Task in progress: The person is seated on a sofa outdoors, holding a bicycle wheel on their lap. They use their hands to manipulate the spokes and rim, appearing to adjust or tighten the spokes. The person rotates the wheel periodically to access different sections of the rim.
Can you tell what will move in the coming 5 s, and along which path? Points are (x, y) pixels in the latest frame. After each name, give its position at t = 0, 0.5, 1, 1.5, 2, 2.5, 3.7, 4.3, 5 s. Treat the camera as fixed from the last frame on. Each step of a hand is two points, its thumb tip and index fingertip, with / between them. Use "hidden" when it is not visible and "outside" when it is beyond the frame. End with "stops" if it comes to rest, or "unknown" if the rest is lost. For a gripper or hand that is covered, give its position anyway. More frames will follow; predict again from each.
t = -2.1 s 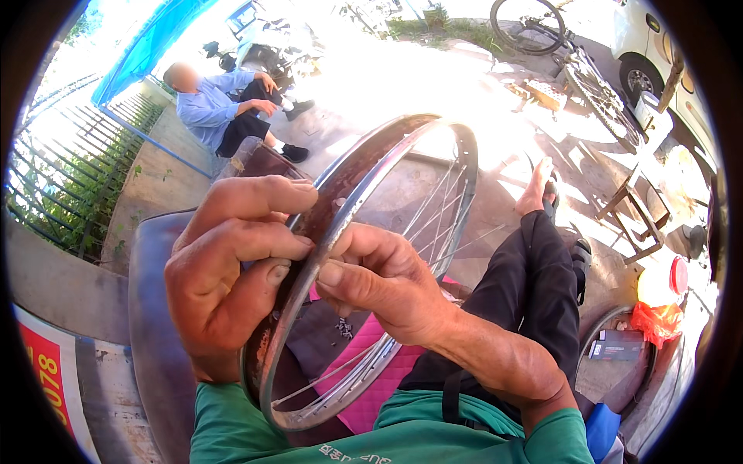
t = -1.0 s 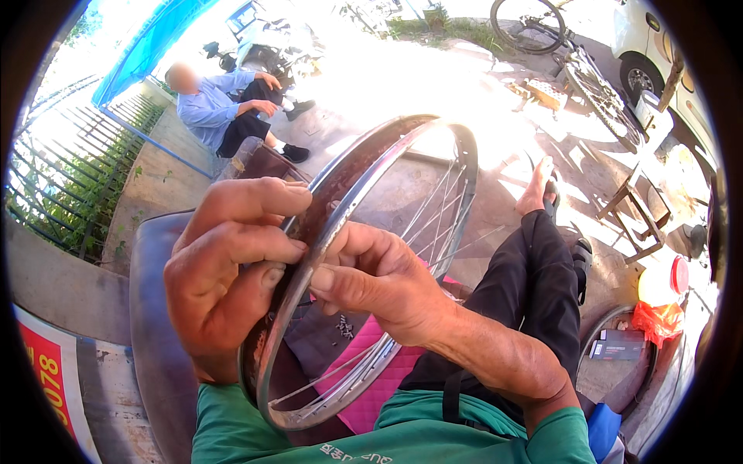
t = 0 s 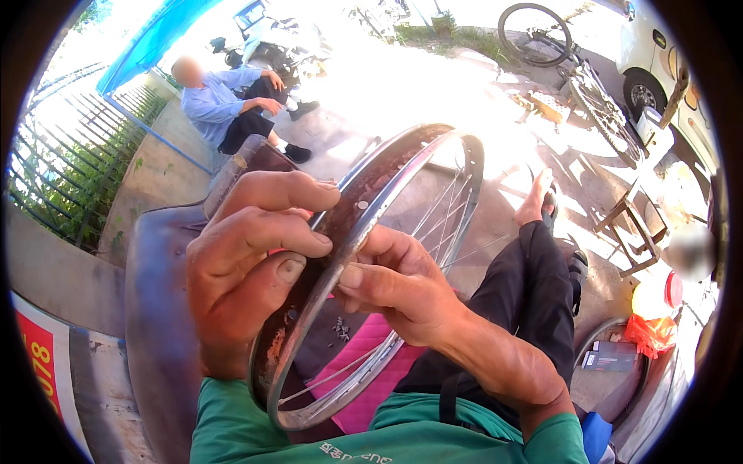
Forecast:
metal spoked bicycle wheel: (371, 276) (349, 336) (308, 390) (292, 381) (284, 393) (287, 410) (272, 449) stops
left hand: (293, 262)/(318, 248) (289, 292)/(330, 219) (257, 351)/(286, 315) (232, 359)/(248, 350) (238, 392)/(234, 379) (243, 400)/(251, 396) (265, 447)/(256, 453) (268, 449)/(257, 455) (261, 452)/(248, 459)
right hand: (340, 265)/(326, 266) (368, 280)/(352, 278) (321, 340)/(302, 337) (310, 334)/(316, 346) (326, 367)/(348, 382) (308, 384)/(328, 399) (294, 455)/(278, 433) stops

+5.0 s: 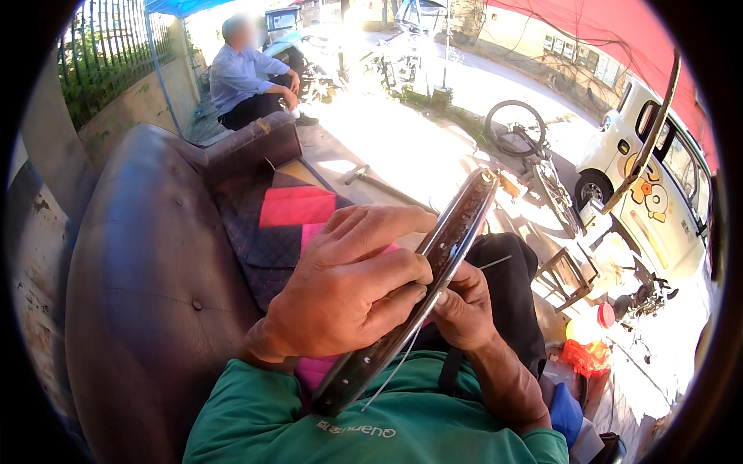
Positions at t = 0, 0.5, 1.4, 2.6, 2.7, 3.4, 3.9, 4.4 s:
metal spoked bicycle wheel: (412, 295) (420, 307) (423, 311) (421, 308) (422, 309) (459, 284) (466, 289) (455, 285)
left hand: (410, 287)/(423, 274) (416, 300)/(425, 292) (419, 307)/(426, 299) (410, 314)/(418, 303) (412, 315)/(420, 307) (395, 310)/(405, 295) (420, 313)/(439, 301) (395, 317)/(397, 297)
right hand: (436, 293)/(421, 273) (449, 308)/(423, 300) (436, 324)/(413, 318) (427, 325)/(406, 311) (429, 326)/(408, 312) (403, 306)/(391, 307) (399, 307)/(390, 306) (394, 311)/(387, 309)

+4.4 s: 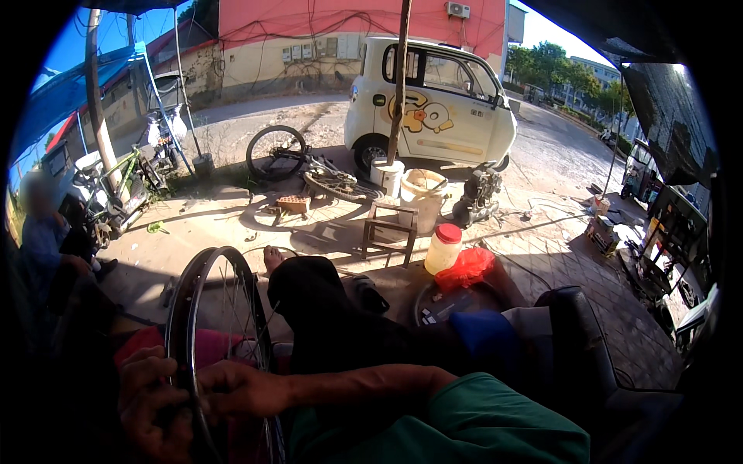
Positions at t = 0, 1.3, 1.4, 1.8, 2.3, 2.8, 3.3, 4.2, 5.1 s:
metal spoked bicycle wheel: (223, 360) (222, 358) (217, 361) (208, 368) (198, 370) (189, 380) (190, 373) (196, 363) (198, 363)
left hand: (191, 417)/(181, 402) (176, 399)/(171, 384) (174, 398)/(169, 384) (176, 392)/(173, 376) (166, 381)/(166, 369) (159, 356)/(163, 344) (157, 294)/(162, 285) (163, 263)/(172, 254) (169, 262)/(178, 249)
right hand: (203, 408)/(200, 410) (198, 401)/(194, 402) (196, 402)/(192, 401) (196, 390)/(193, 399) (192, 392)/(185, 389) (183, 367)/(170, 355) (181, 309)/(170, 310) (184, 286)/(179, 285) (246, 419)/(228, 408)

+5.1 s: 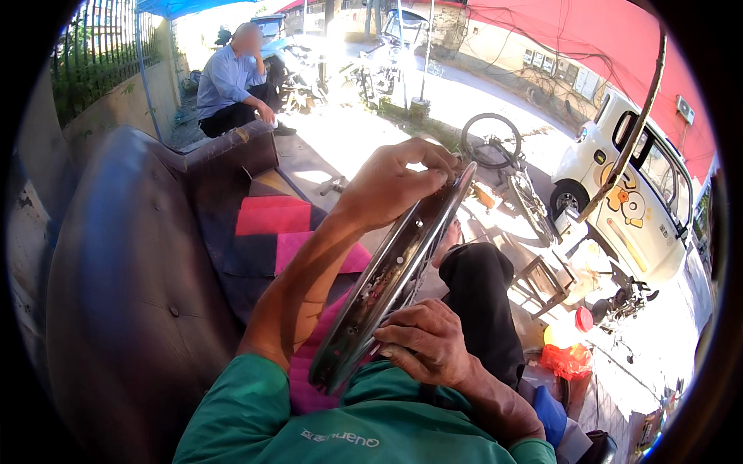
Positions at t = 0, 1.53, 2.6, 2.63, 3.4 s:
left hand: (440, 177)/(452, 172) (437, 186)/(443, 183) (326, 256)/(324, 253) (322, 266)/(319, 262) (311, 297)/(310, 292)
right hand: (386, 348)/(384, 330) (400, 285)/(385, 270) (470, 164)/(453, 173) (469, 163)/(453, 172) (421, 219)/(401, 233)

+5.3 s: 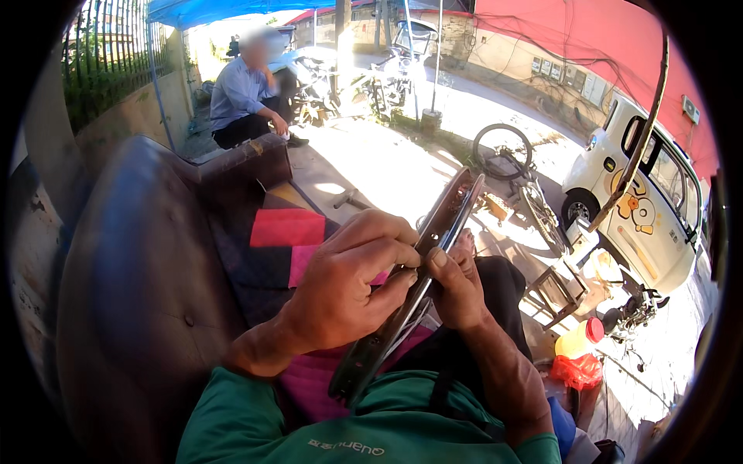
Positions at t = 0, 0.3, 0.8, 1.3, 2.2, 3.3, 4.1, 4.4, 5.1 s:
left hand: (407, 274)/(417, 261) (405, 265)/(415, 253) (406, 268)/(416, 257) (400, 263)/(415, 248) (400, 252)/(410, 240) (397, 249)/(410, 237) (396, 250)/(406, 238) (393, 242)/(407, 234) (401, 239)/(409, 236)
right hand: (436, 249)/(413, 263) (433, 247)/(417, 272) (435, 248)/(411, 264) (426, 268)/(407, 263) (424, 270)/(405, 253) (422, 268)/(407, 254) (418, 275)/(412, 258) (430, 266)/(421, 248) (447, 202)/(435, 232)

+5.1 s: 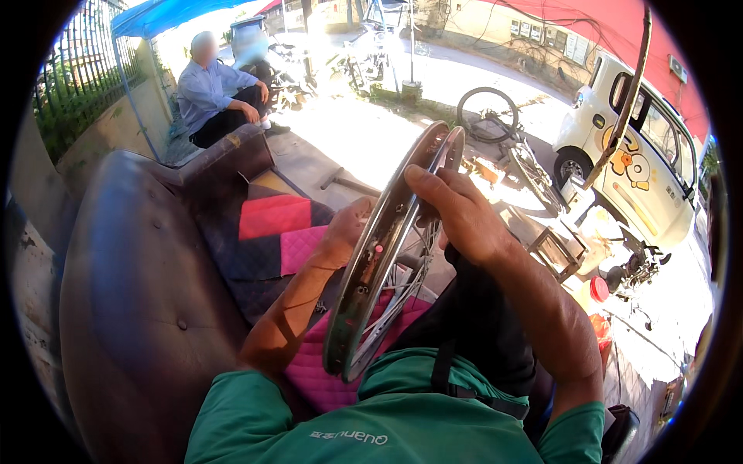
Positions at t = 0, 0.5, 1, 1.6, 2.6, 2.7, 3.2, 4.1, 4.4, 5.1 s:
metal spoked bicycle wheel: (392, 253) (398, 246) (396, 244) (400, 247) (399, 246) (403, 245) (415, 250) (436, 249) (415, 241) (379, 237)
left hand: (383, 212)/(393, 208) (422, 248)/(415, 230) (406, 232)/(399, 219) (438, 190)/(441, 191) (418, 192)/(425, 195) (420, 186)/(426, 190) (429, 202)/(434, 197) (367, 288)/(391, 273) (366, 221)/(376, 207) (356, 197)/(364, 150)
right hand: (419, 167)/(414, 202) (431, 153)/(409, 180) (425, 153)/(404, 183) (440, 151)/(419, 175) (445, 149)/(421, 172) (449, 148)/(425, 169) (470, 145)/(449, 157) (499, 130)/(487, 144) (466, 129)/(446, 149) (432, 240)/(431, 239)

